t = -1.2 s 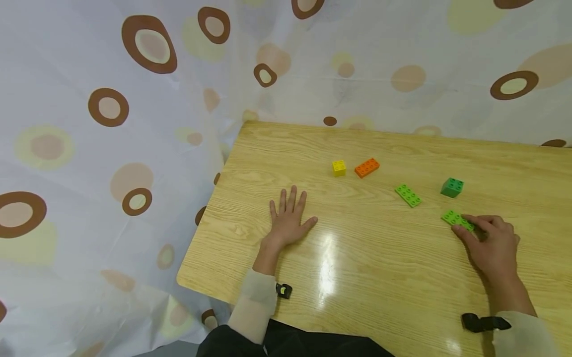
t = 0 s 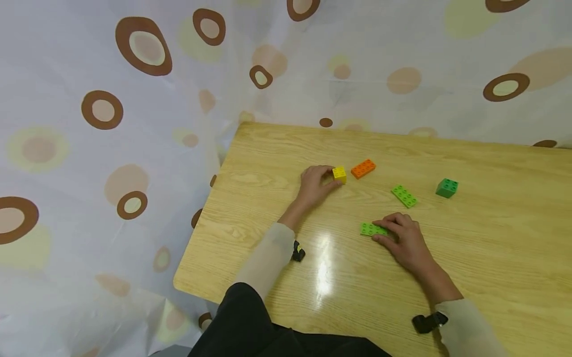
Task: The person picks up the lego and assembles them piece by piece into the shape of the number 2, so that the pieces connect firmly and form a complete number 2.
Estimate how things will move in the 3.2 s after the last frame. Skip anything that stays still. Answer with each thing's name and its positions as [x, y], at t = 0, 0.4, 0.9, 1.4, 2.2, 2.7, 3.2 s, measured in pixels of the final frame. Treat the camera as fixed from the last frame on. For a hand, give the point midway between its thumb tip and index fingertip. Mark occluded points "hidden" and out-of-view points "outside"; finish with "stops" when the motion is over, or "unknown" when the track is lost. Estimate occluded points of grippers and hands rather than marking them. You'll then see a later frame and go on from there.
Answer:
yellow square lego brick: [340, 175] [360, 203] [369, 224] stops
left hand: [344, 176] [363, 204] [370, 222] [371, 225] stops

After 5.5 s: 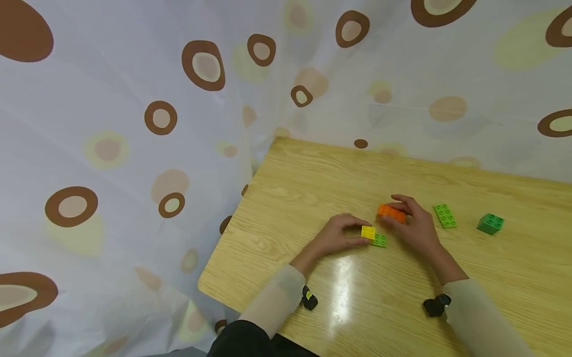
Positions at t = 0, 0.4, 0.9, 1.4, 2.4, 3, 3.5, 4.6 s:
orange flat lego plate: [391, 213] [382, 233] [377, 232] [376, 233] [375, 233] [377, 232] [377, 233] [373, 230]
dark green square lego brick: [490, 224] [490, 224] [490, 224] [490, 224] [490, 224] [490, 224] [491, 224] [388, 229]
right hand: [389, 206] [380, 226] [374, 227] [370, 228] [369, 229] [419, 214] [492, 218] [391, 224]

